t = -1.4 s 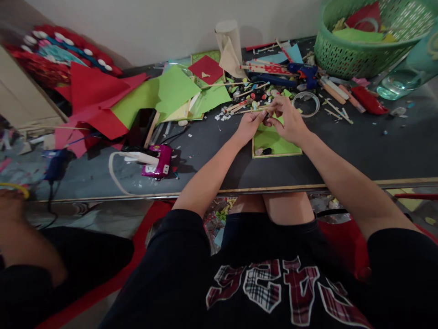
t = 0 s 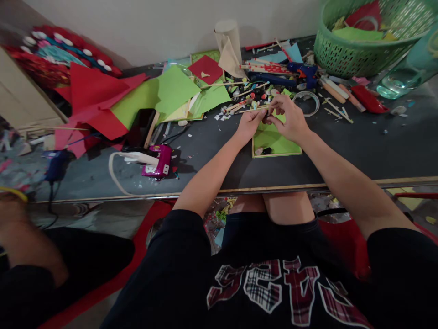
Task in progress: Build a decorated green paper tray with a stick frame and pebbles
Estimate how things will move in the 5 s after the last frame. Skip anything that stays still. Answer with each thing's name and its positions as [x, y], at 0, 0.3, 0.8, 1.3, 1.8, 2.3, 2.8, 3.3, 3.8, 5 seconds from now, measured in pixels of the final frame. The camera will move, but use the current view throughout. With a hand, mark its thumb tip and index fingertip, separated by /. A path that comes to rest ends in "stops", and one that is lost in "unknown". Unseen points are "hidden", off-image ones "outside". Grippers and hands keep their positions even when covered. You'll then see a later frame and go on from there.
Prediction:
left hand: [271, 105]/[268, 123] [269, 106]/[267, 124] [271, 105]/[266, 124] [270, 105]/[268, 122] [270, 106]/[268, 124] [269, 105]/[267, 124] [271, 105]/[267, 125] [271, 104]/[269, 121] [274, 115]/[271, 123] [267, 104]/[268, 117]
right hand: [264, 120]/[266, 106] [264, 120]/[267, 111] [264, 119]/[266, 111] [265, 118]/[265, 112] [264, 119]/[264, 114] [266, 118]/[263, 114] [268, 117]/[264, 112] [267, 115]/[264, 108] [288, 99]/[288, 89] [267, 145]/[262, 144]

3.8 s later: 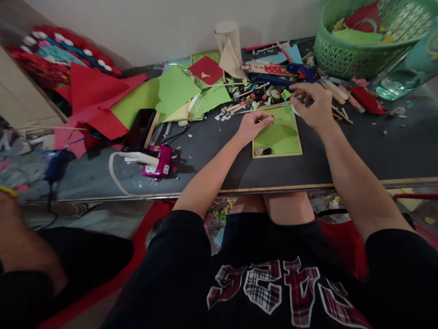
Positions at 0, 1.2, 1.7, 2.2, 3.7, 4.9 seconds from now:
white tape roll: [306, 104] [306, 104] [306, 104] [306, 104] [306, 104] [275, 99]
left hand: [275, 116]/[271, 123] [267, 104]/[269, 118] [269, 109]/[271, 119] [269, 109]/[270, 120] [268, 107]/[269, 120] [270, 112]/[270, 100]
right hand: [289, 100]/[288, 90] [267, 145]/[262, 145] [266, 144]/[265, 146] [266, 144]/[263, 143] [261, 149]/[270, 145] [280, 110]/[275, 106]

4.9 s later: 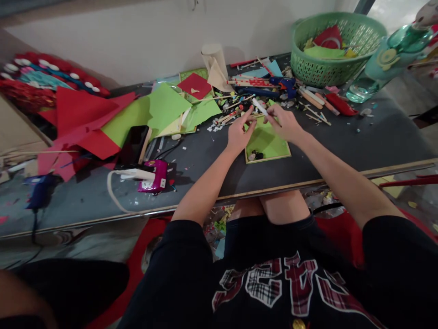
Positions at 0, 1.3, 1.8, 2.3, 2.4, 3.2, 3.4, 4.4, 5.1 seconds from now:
white tape roll: [261, 109] [263, 111] [262, 110] [263, 115] [264, 115] [267, 117] [267, 113] [265, 114] [265, 117]
left hand: [258, 120]/[257, 109] [259, 125]/[258, 107] [260, 126]/[263, 111] [258, 125]/[260, 105] [258, 126]/[260, 106] [258, 124]/[262, 109] [259, 127]/[266, 113] [260, 124]/[259, 117] [264, 131]/[263, 127]
right hand: [267, 118]/[262, 115] [258, 121]/[253, 122] [258, 120]/[259, 127] [263, 127]/[266, 135] [262, 125]/[265, 134] [258, 122]/[256, 119] [262, 117]/[258, 119] [260, 122]/[260, 128] [261, 129]/[265, 133]

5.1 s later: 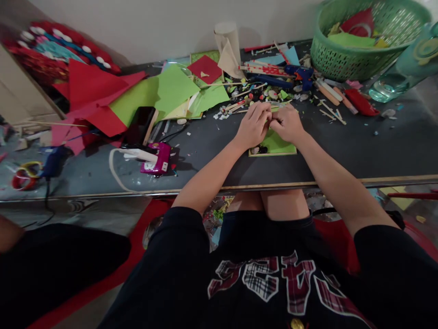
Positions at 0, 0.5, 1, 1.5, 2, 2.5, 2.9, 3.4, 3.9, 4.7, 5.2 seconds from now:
white tape roll: [275, 109] [277, 104] [305, 107] [305, 107] [314, 105] [323, 103] [331, 102] [325, 104] stops
left hand: [271, 124]/[271, 120] [268, 121]/[272, 119] [261, 113]/[264, 116] [263, 113]/[266, 114] [255, 106]/[249, 109] [250, 124]/[247, 130] [261, 110]/[254, 109] [238, 101]/[235, 93] [249, 108]/[254, 102] [249, 106]/[246, 107] [249, 104]/[245, 99]
right hand: [269, 122]/[273, 127] [279, 108]/[280, 119] [269, 109]/[272, 107] [264, 112]/[271, 114] [287, 103]/[291, 98] [288, 108]/[288, 99] [315, 95]/[310, 81] [286, 112]/[290, 103] [284, 115]/[288, 100] [286, 109]/[291, 98] [284, 87]/[287, 76]

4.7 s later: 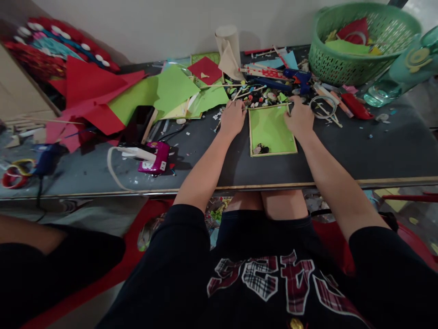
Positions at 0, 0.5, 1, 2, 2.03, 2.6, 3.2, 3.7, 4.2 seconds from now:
left hand: [249, 107]/[246, 108] [248, 106]/[244, 100] [268, 111]/[262, 111] [271, 115]/[270, 118] [271, 115]/[270, 117] [266, 112]/[266, 110] [266, 110]/[266, 110] [269, 114]/[269, 112] [272, 119]/[271, 116]
right hand: [285, 111]/[290, 100] [283, 89]/[286, 79] [259, 102]/[271, 90] [258, 97]/[269, 89] [259, 97]/[270, 89] [302, 96]/[313, 87] unknown

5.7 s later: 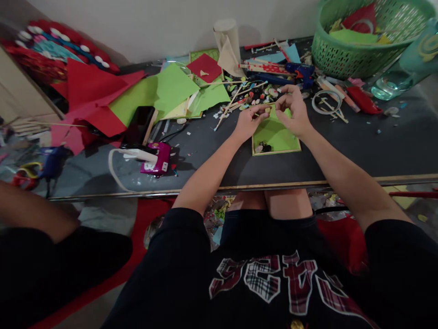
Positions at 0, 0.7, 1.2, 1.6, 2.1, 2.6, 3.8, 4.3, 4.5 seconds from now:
small light green pebble: [268, 110] [269, 111] [270, 111] [271, 111] [275, 111] [272, 123] [273, 121] stops
left hand: [271, 112]/[270, 110] [271, 116]/[270, 113] [270, 112]/[269, 117] [273, 112]/[274, 111] [275, 117]/[273, 109] [273, 114]/[273, 115] [248, 106]/[251, 99] [252, 103]/[254, 105] [259, 107]/[259, 103]
right hand: [276, 112]/[280, 94] [266, 115]/[270, 102] [267, 114]/[266, 109] [279, 102]/[283, 96] [278, 103]/[283, 95] [264, 112]/[272, 91] [270, 127]/[269, 107] [274, 120]/[276, 96] [273, 123]/[271, 105]

